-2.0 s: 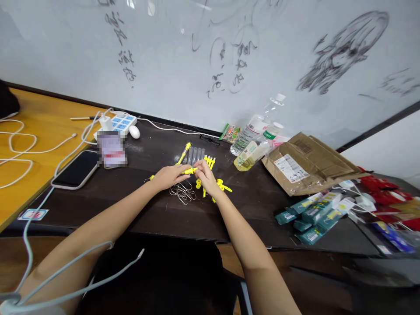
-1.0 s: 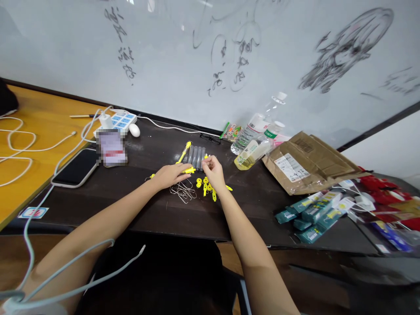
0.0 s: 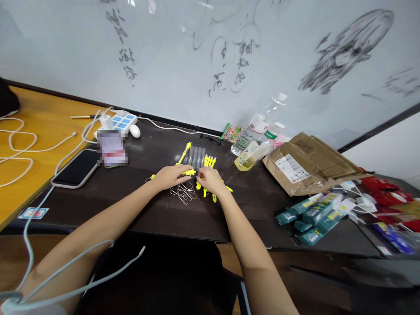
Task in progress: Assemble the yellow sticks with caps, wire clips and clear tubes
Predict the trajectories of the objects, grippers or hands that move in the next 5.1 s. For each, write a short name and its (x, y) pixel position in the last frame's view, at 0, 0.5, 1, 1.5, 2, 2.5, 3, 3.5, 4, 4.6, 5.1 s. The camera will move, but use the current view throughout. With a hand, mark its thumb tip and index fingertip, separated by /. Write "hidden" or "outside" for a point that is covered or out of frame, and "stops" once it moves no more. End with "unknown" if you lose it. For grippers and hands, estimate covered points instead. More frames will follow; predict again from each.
yellow stick: (184, 173) (184, 171) (185, 170) (184, 167) (184, 167) (185, 166) (188, 166) (188, 167) (189, 168) (186, 164) (181, 159)
yellow cap: (192, 172) (191, 170) (192, 167) (190, 164) (190, 164) (191, 163) (193, 164) (194, 167) (196, 166) (192, 161) (187, 154)
left hand: (230, 172)/(233, 163) (230, 170)/(231, 158) (228, 166)/(232, 157) (228, 164)/(230, 155) (229, 163)/(230, 156) (229, 162)/(230, 159) (230, 164)/(230, 159) (231, 165)/(227, 171) (232, 166)/(226, 171) (229, 161)/(226, 163) (220, 151)/(220, 160)
right hand: (239, 171)/(240, 173) (231, 169)/(230, 163) (231, 166)/(236, 159) (230, 163)/(233, 164) (232, 165)/(232, 166) (233, 166)/(231, 167) (235, 162)/(236, 165) (232, 163)/(230, 161) (232, 163)/(232, 161) (234, 159)/(233, 161) (228, 167)/(227, 166)

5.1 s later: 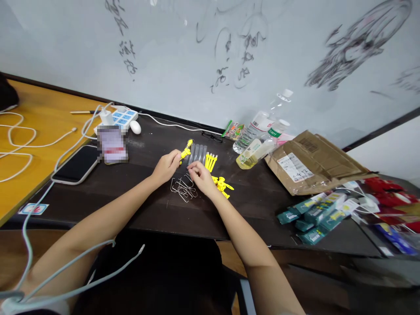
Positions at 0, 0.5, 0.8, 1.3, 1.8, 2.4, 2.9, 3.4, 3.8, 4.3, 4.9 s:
yellow stick: (182, 157) (184, 159) (187, 161) (187, 166) (187, 166) (189, 165) stops
yellow cap: (187, 151) (190, 155) (192, 158) (194, 164) (194, 163) (198, 162) (203, 163) hidden hidden hidden hidden
left hand: (221, 149)/(221, 158) (223, 153)/(225, 157) (226, 156)/(227, 158) (230, 163)/(230, 162) (231, 165)/(233, 160) (231, 165)/(235, 156) stops
right hand: (229, 165)/(228, 164) (227, 169)/(222, 170) (237, 160)/(235, 158) (236, 159)/(234, 155) (238, 157)/(236, 155) (242, 154)/(240, 153) (247, 152)/(245, 155) (235, 158)/(235, 158) (235, 159)/(234, 159) (246, 157)/(245, 154) (241, 165)/(235, 162)

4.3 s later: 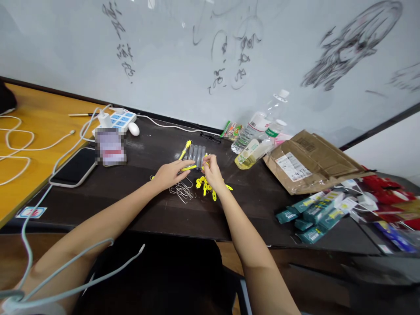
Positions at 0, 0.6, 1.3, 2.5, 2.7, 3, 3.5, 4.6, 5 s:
yellow stick: (189, 168) (189, 168) (187, 170) (189, 169) (189, 168) (189, 168) (190, 166) (191, 166) (197, 164)
left hand: (229, 166)/(234, 157) (229, 167)/(233, 156) (228, 167)/(232, 155) (228, 167)/(234, 159) (228, 166)/(233, 158) (227, 167)/(231, 156) (225, 167)/(230, 153) (229, 166)/(228, 164) (232, 163)/(232, 167)
right hand: (245, 158)/(243, 155) (239, 166)/(234, 163) (232, 163)/(235, 162) (238, 158)/(240, 159) (244, 159)/(244, 159) (242, 168)/(243, 170) (240, 156)/(237, 162) (247, 151)/(249, 154) (244, 153)/(241, 152)

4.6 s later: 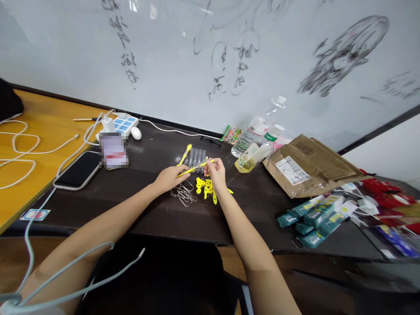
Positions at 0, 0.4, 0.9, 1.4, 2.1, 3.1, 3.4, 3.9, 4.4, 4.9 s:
yellow stick: (193, 169) (198, 167) (201, 167) (202, 171) (202, 168) (182, 156) (181, 154) (181, 152) (183, 154) (186, 159)
clear tube: (203, 164) (207, 161) (217, 160) (220, 156) (216, 149) (205, 152) (201, 153) (193, 155) (187, 157) (187, 157)
left hand: (230, 169)/(229, 167) (233, 166)/(233, 170) (233, 165)/(236, 172) (235, 172)/(235, 177) (233, 178)/(235, 179) (223, 156)/(221, 161) (221, 155)/(220, 160) (221, 155)/(219, 160) (222, 157)/(221, 162) (223, 159)/(223, 164)
right hand: (248, 155)/(250, 157) (245, 156)/(242, 155) (253, 153)/(249, 157) (245, 157)/(241, 163) (236, 162)/(235, 165) (239, 158)/(244, 151) (227, 155)/(232, 144) (224, 152)/(230, 148) (255, 155)/(257, 155) (255, 158)/(253, 154)

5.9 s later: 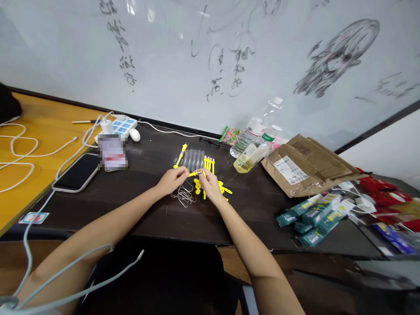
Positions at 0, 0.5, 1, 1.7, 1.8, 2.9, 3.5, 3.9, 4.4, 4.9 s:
yellow stick: (192, 174) (191, 173) (192, 174) (192, 174) (192, 175) (193, 178) (190, 178) (186, 179) (185, 177) (176, 165)
left hand: (229, 169)/(228, 172) (229, 172)/(235, 166) (230, 173)/(235, 167) (230, 174)/(231, 170) (230, 173)/(232, 170) (230, 173)/(231, 171) (231, 174)/(230, 173) (231, 173)/(232, 173) (230, 172)/(231, 170) (222, 159)/(220, 159)
right hand: (240, 167)/(235, 169) (239, 170)/(240, 170) (240, 169)/(237, 169) (236, 171)/(233, 172) (236, 171)/(234, 173) (233, 174)/(233, 173) (235, 172)/(235, 177) (236, 170)/(235, 177) (253, 162)/(251, 167) (243, 175)/(248, 179)

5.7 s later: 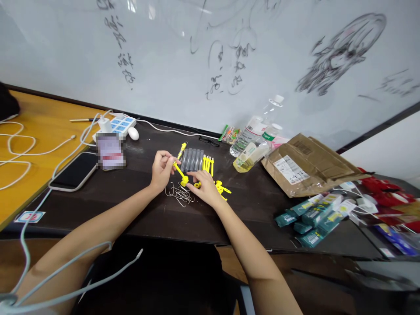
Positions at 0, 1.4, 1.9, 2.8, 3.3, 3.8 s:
yellow stick: (178, 170) (186, 169) (183, 173) (186, 183) (186, 181) (183, 182)
yellow cap: (185, 180) (196, 171) (189, 172) (193, 184) (192, 180) (189, 180)
left hand: (214, 153)/(210, 153) (225, 163)/(221, 167) (227, 170)/(230, 163) (229, 180)/(234, 168) (229, 177)/(236, 166) (232, 179)/(232, 164)
right hand: (227, 179)/(227, 171) (236, 169)/(239, 176) (233, 172)/(235, 175) (236, 170)/(231, 169) (235, 171)/(231, 162) (233, 175)/(232, 161)

